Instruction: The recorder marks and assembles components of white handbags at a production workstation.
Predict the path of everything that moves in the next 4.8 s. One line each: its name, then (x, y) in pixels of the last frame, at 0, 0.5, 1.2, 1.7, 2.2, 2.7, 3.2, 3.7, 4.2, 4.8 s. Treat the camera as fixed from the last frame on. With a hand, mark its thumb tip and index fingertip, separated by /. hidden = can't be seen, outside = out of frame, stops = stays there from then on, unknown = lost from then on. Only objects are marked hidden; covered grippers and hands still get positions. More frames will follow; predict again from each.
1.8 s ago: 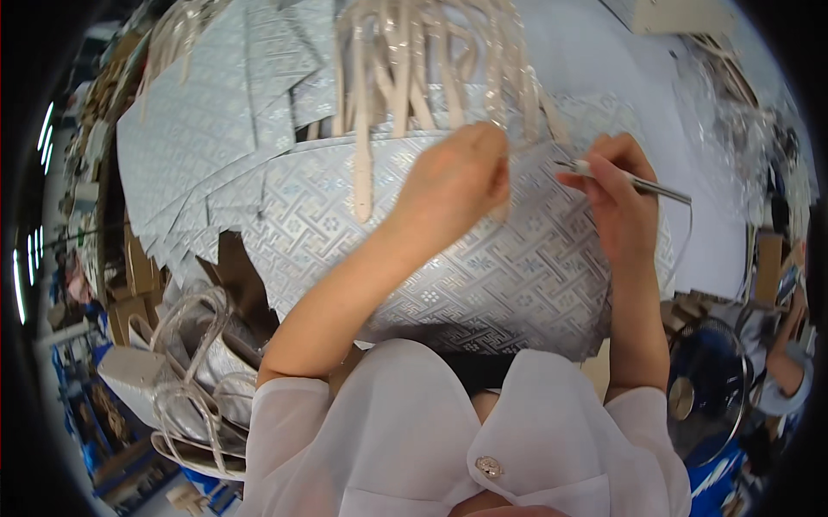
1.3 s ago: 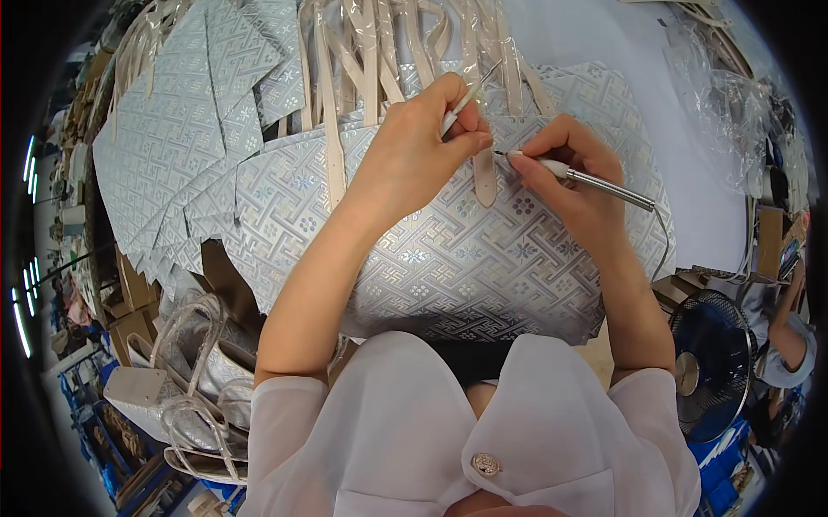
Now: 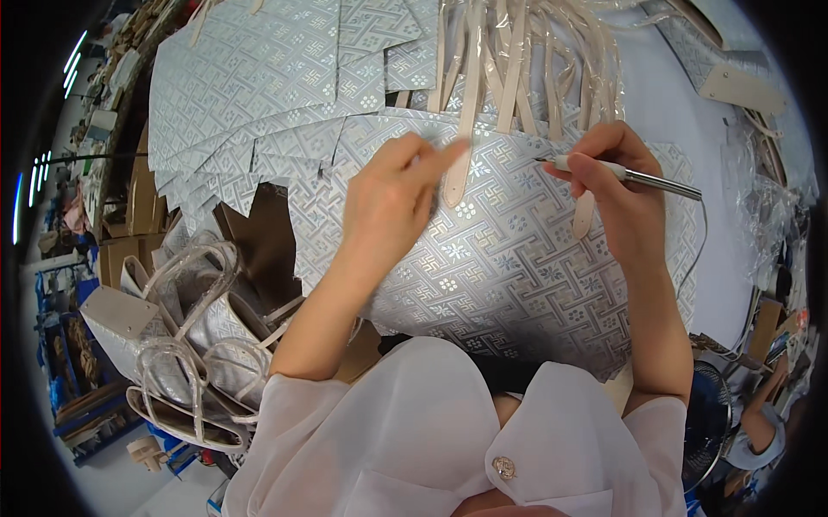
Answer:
corded silver heat pen: (624, 173) (562, 148) (551, 167) (599, 142) hidden (684, 233) (686, 233) (689, 233) (694, 230) (670, 238)
white-handled awl: hidden (459, 127) (436, 114) (463, 96) hidden hidden hidden hidden hidden (603, 173)
silver patterned bag panel with handle: (498, 252) (498, 252) (498, 252) (495, 239) (294, 76) (281, 51) stops
left hand: (436, 181)/(463, 145) (472, 159)/(451, 155) (464, 151)/(454, 147) (473, 124)/(446, 117) outside (564, 206)/(601, 190) (574, 208)/(610, 208) (568, 177)/(601, 181) (597, 211)/(617, 212) (604, 189)/(590, 183)
right hand: (572, 157)/(581, 162) (510, 144)/(520, 147) (492, 163)/(504, 158) (549, 130)/(556, 127) unknown

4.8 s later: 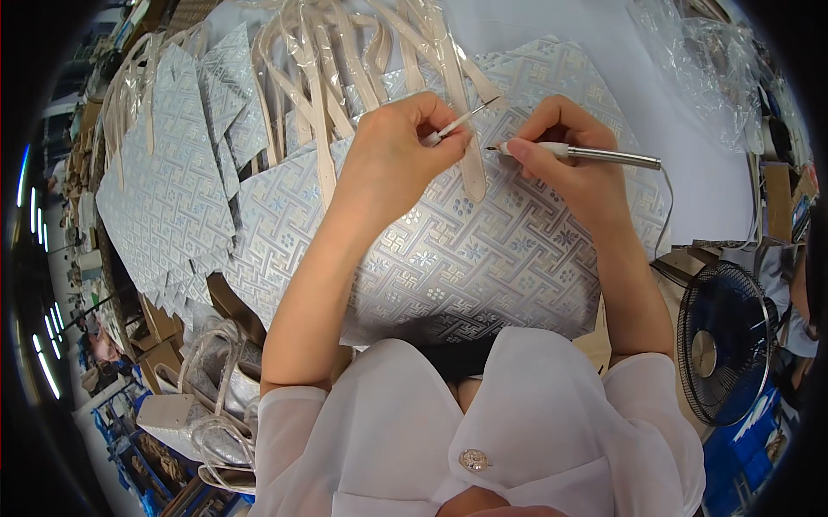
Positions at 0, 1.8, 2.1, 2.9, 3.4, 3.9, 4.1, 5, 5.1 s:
corded silver heat pen: (577, 153) hidden (743, 167) (466, 166) (438, 190) (439, 184) (434, 191) (437, 188) (429, 182)
white-handled awl: (458, 123) hidden hidden (366, 164) (342, 180) (354, 164) (351, 164) (349, 163) (334, 156)
silver patterned bag panel with handle: (414, 235) (147, 202) (139, 240) stops
silver patterned bag panel with handle: hidden (405, 247) (442, 233) (416, 254) stops
left hand: (466, 139)/(452, 140) (109, 108)/(89, 94) (451, 108)/(450, 87) (364, 196)/(361, 183) (351, 194)/(344, 184) (355, 188)/(351, 181) (352, 185)/(346, 177) (353, 183)/(345, 179) (341, 172)/(335, 169)

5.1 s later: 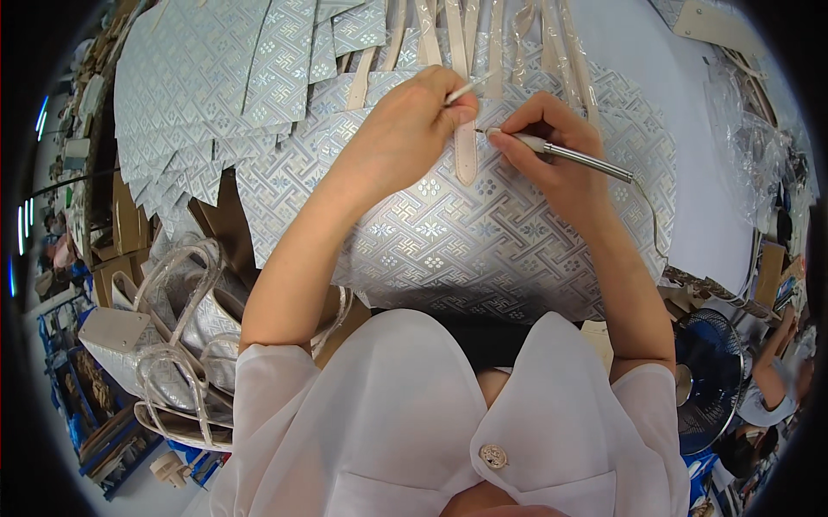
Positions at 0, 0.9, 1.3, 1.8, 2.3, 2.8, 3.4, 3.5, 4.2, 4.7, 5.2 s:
corded silver heat pen: (556, 150) (660, 182) (703, 202) (672, 191) (672, 192) (675, 193) (677, 191) (679, 188) (702, 229) (650, 208) (644, 206)
white-handled awl: (464, 89) hidden hidden (492, 99) (507, 91) (516, 90) (569, 132) (577, 140) (585, 184) (582, 130) (588, 128)
silver patterned bag panel with handle: (498, 209) (289, 41) (219, 6) stops

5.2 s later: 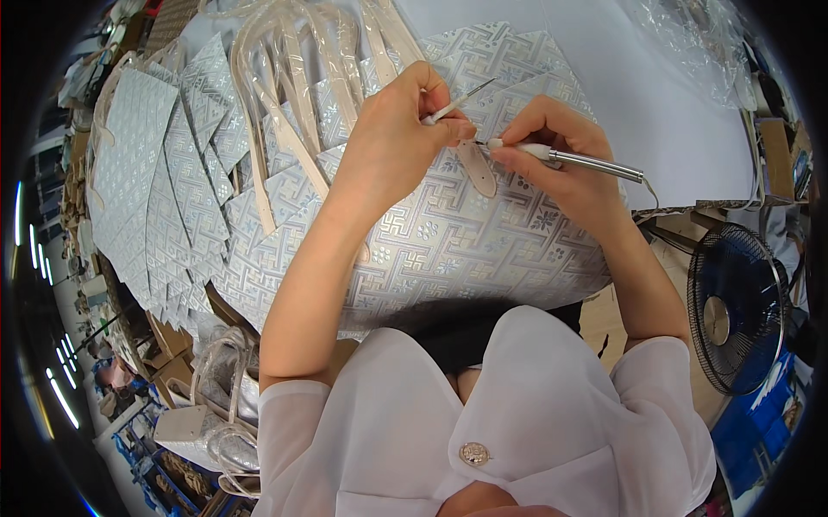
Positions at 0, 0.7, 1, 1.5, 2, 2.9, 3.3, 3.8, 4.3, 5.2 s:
corded silver heat pen: (561, 156) (560, 159) (596, 125) (615, 114) (614, 112) (608, 120) (613, 122) (614, 123) (614, 118) (435, 170)
white-handled awl: (453, 106) (447, 108) (414, 198) (489, 179) (276, 128) (359, 130) (366, 122) (382, 117) (359, 85) (319, 183)
left hand: (462, 121)/(437, 114) (463, 122)/(439, 115) (427, 228)/(424, 213) (453, 163)/(458, 158) (296, 141)/(289, 119) (402, 152)/(449, 131) (409, 148)/(456, 129) (417, 143)/(463, 128) (389, 103)/(384, 89) (345, 209)/(337, 201)
right hand: (505, 156)/(512, 146) (501, 157)/(513, 149) (539, 122)/(546, 126) (588, 92)/(591, 104) (586, 89)/(587, 100) (578, 104)/(580, 113) (584, 109)/(582, 115) (587, 111)/(584, 115) (591, 107)/(592, 120) (394, 184)/(403, 180)

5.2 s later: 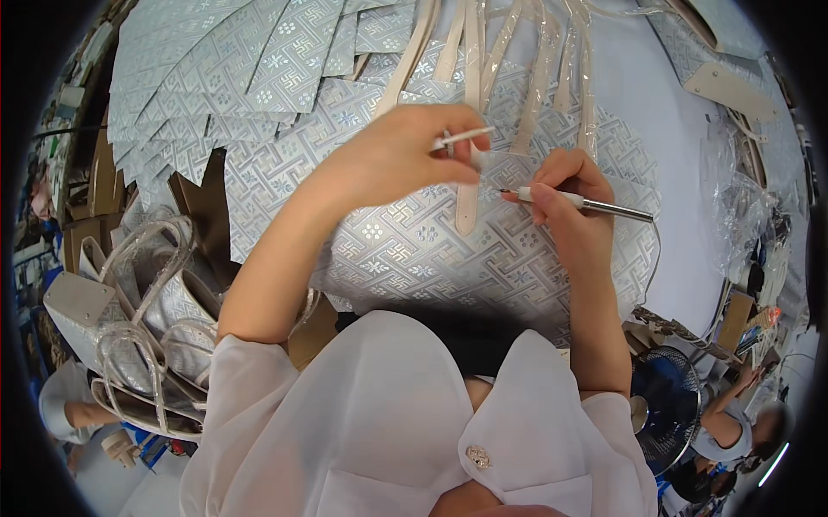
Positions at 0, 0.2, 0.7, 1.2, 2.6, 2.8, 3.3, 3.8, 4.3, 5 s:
corded silver heat pen: (578, 203) (581, 201) (555, 217) (549, 220) hidden (777, 313) (642, 214) (636, 207) (612, 210) (606, 210)
white-handled awl: (466, 136) (492, 156) (467, 150) (465, 146) hidden hidden hidden hidden (538, 132) (541, 125)
silver patterned bag panel with handle: (492, 252) (492, 252) (492, 252) (492, 252) (501, 143) (187, 52) outside stops
left hand: (475, 176)/(467, 162) (481, 187)/(476, 171) (471, 165)/(461, 150) (468, 164)/(461, 144) outside unknown
right hand: (534, 188)/(545, 191) (538, 187)/(550, 190) (504, 200)/(513, 195) (501, 203)/(510, 197) unknown

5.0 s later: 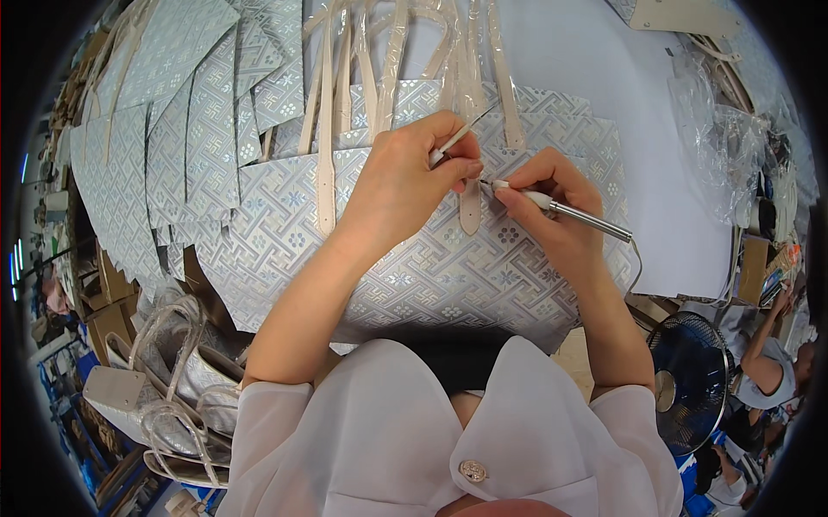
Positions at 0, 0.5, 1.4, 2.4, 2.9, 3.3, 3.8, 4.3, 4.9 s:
corded silver heat pen: (558, 208) (574, 179) (446, 144) (413, 164) (466, 105) (635, 139) (759, 207) (625, 205) (606, 194)
white-handled awl: (457, 137) hidden hidden (316, 159) (340, 151) (362, 144) (390, 137) (349, 238) (461, 184)
silver patterned bag panel with handle: (401, 246) (401, 246) (401, 246) (401, 246) (399, 249) (255, 205) (121, 167) stops
silver patterned bag panel with handle: hidden hidden hidden hidden hidden (358, 257) (396, 264) (412, 255) (412, 255)
left hand: (473, 163)/(466, 160) (285, 192)/(280, 162) (312, 219)/(328, 191) (330, 174)/(333, 172) (343, 154)/(316, 149) unknown
right hand: (505, 196)/(513, 189) (526, 161)/(534, 167) (395, 155)/(403, 154) (359, 178)/(371, 172) (414, 96)/(421, 89) unknown

